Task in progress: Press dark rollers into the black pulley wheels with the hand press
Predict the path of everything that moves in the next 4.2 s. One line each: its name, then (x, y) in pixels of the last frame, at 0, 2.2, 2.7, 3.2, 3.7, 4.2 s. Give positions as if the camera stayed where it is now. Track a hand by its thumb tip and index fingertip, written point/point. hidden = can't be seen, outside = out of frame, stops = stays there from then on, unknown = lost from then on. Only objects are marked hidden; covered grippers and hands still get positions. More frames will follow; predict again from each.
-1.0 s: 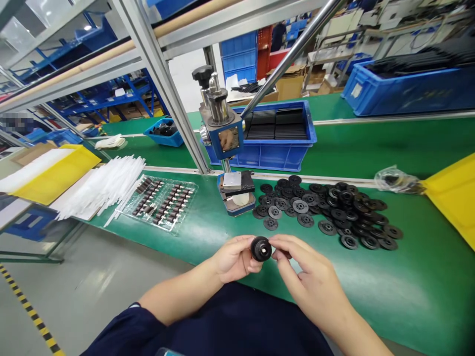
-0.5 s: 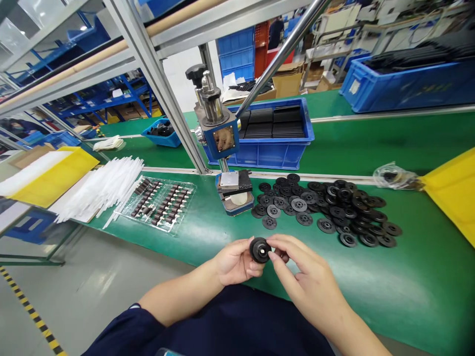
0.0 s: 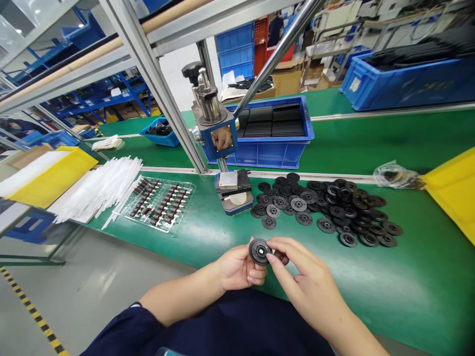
left hand: (257, 239)/(263, 260) (185, 212)/(182, 213) (159, 215)/(155, 214) (156, 216)/(154, 217) (161, 222)/(157, 223) (162, 219)/(157, 223)

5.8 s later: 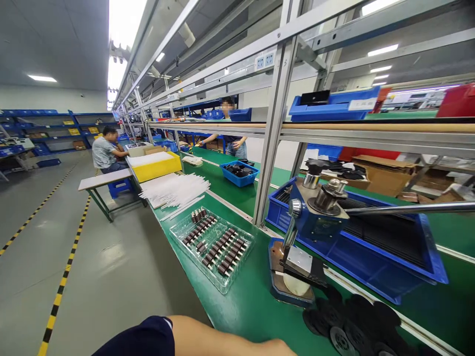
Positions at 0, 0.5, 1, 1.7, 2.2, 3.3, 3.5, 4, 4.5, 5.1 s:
flat black pulley disc: hidden hidden outside (299, 355) outside outside outside outside outside outside

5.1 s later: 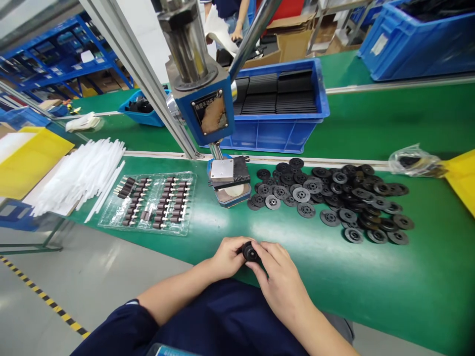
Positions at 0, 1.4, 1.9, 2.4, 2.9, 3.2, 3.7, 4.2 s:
dark roller with white shaft: hidden hidden hidden hidden (257, 265) (257, 269) (258, 274) (251, 274)
flat black pulley disc: (249, 250) (226, 219) (212, 218) (232, 222) (268, 267) (270, 274) (270, 278) (262, 281)
black pulley wheel: (252, 254) (228, 219) (215, 219) (253, 247) (279, 267) (278, 274) (280, 278) (270, 284)
left hand: (251, 253)/(259, 245) (223, 234)/(222, 213) (213, 228)/(213, 207) (230, 235)/(229, 224) (268, 272)/(263, 268) (267, 277)/(266, 275) (269, 282)/(268, 279) (264, 289)/(261, 273)

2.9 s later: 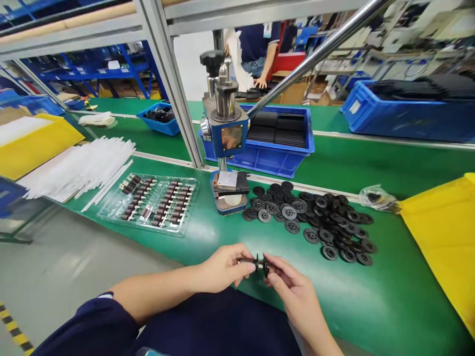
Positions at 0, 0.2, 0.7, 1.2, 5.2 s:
dark roller with white shaft: (248, 261) (247, 267) (248, 271) (242, 268) (222, 170)
flat black pulley disc: (257, 264) (257, 271) (258, 275) (252, 273) (229, 165)
black pulley wheel: (266, 267) (264, 274) (265, 277) (258, 276) hidden
press lever with red knob: (315, 57) (315, 57) (315, 57) (315, 57) (305, 167)
left hand: (257, 266)/(252, 266) (255, 272)/(254, 273) (256, 277)/(255, 276) (252, 280)/(251, 269) (235, 171)/(236, 167)
right hand: (269, 273)/(263, 255) (267, 282)/(261, 265) (269, 287)/(263, 268) (263, 285)/(260, 260) (314, 181)/(320, 177)

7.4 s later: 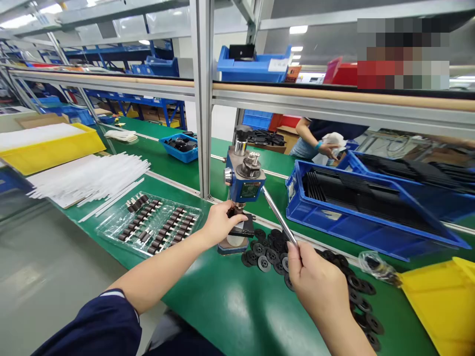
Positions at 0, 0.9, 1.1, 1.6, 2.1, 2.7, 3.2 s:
dark roller with white shaft: (234, 212) (232, 215) (227, 223) (267, 316) (264, 323) (257, 323) (262, 332)
flat black pulley disc: (239, 210) hidden hidden (267, 314) (265, 322) (261, 321) (266, 332)
black pulley wheel: hidden hidden hidden (269, 316) (267, 322) (263, 324) (269, 335)
press lever with red knob: (285, 226) (285, 229) (328, 218) (351, 142) stops
left hand: (247, 217)/(241, 212) (245, 216)/(238, 212) (242, 227)/(236, 222) (269, 300)/(266, 309) (265, 299)/(262, 318) (261, 299)/(258, 315) (266, 309)/(259, 320)
right hand: (291, 248)/(297, 252) (314, 258)/(305, 251) (371, 295)/(393, 262) (263, 326)/(268, 305) (264, 328)/(267, 316) outside/(287, 335) (280, 351)/(277, 344)

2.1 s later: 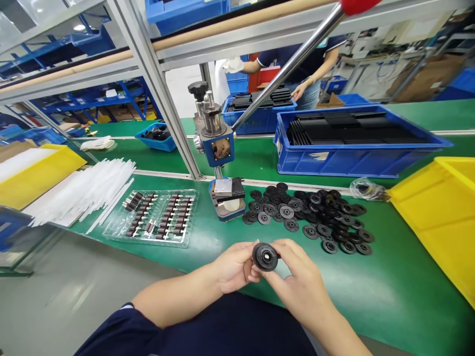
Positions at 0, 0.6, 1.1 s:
black pulley wheel: (266, 257) (264, 259) (270, 266)
right hand: (265, 262)/(265, 252) (284, 276)/(280, 259) (280, 274)/(277, 270)

